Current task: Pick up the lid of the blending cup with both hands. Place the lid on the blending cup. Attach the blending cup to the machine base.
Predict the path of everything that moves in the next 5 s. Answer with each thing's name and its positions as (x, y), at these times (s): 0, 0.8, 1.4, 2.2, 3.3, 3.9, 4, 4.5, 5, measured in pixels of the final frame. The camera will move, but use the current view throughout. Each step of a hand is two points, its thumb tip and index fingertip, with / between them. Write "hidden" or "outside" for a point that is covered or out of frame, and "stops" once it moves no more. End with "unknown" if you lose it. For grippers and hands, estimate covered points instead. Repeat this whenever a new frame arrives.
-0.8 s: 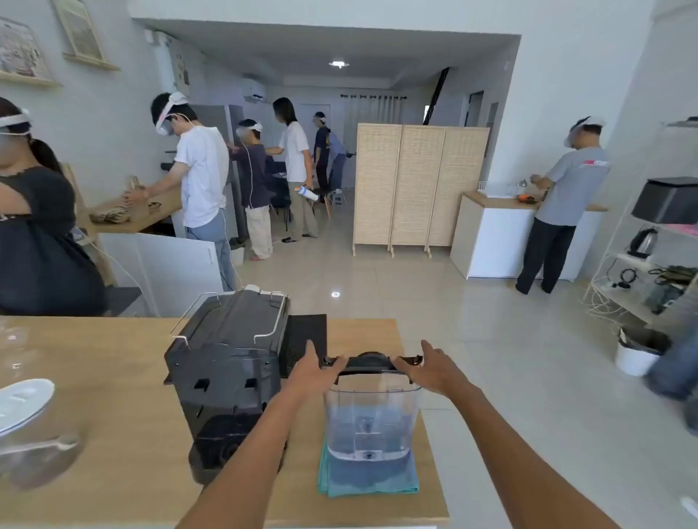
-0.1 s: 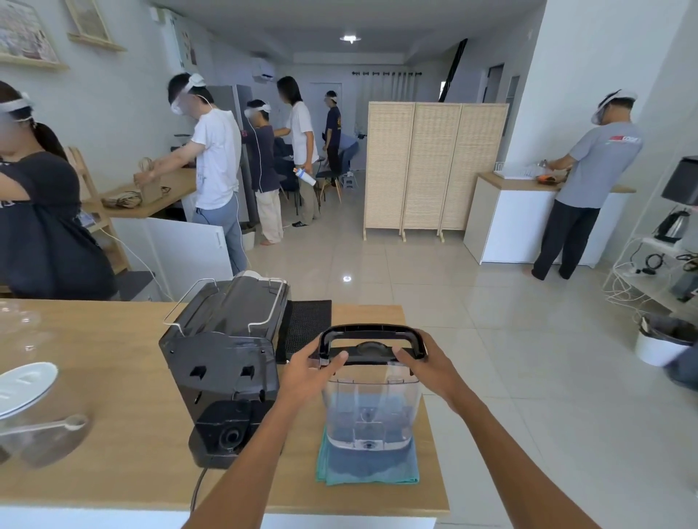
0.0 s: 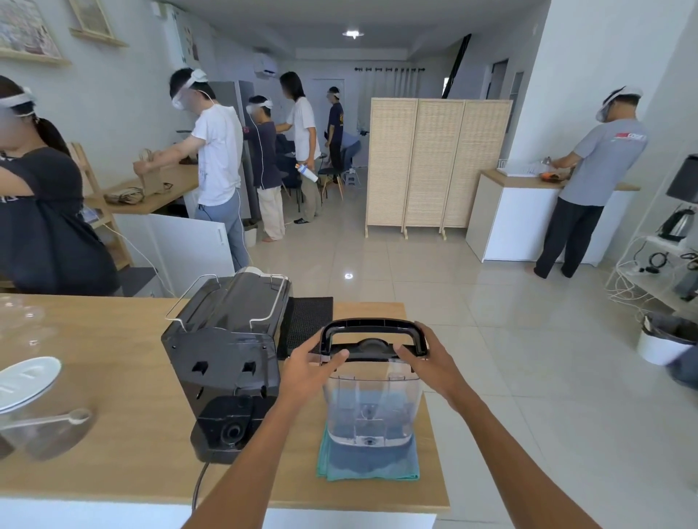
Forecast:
black plastic lid: (372, 341) (370, 345) (370, 350) (373, 361) (268, 345) (206, 339) (202, 339) (201, 348) (207, 355)
clear plastic blending cup (tank): (371, 404) (371, 404) (371, 404) (371, 410) (275, 409) (209, 396) (206, 396) (206, 401) (212, 407)
left hand: (350, 351)/(327, 327) (327, 331)/(336, 347) (330, 334)/(333, 317) (367, 385)/(330, 326) (248, 385)/(210, 323) (179, 365)/(149, 313) (177, 366)/(147, 316) (178, 368)/(151, 321) (188, 380)/(157, 333)
right hand: (393, 344)/(408, 323) (405, 322)/(409, 315) (405, 332)/(409, 317) (390, 388)/(411, 336) (291, 383)/(331, 310) (224, 370)/(275, 311) (218, 369)/(269, 311) (215, 375)/(271, 322) (216, 382)/(269, 331)

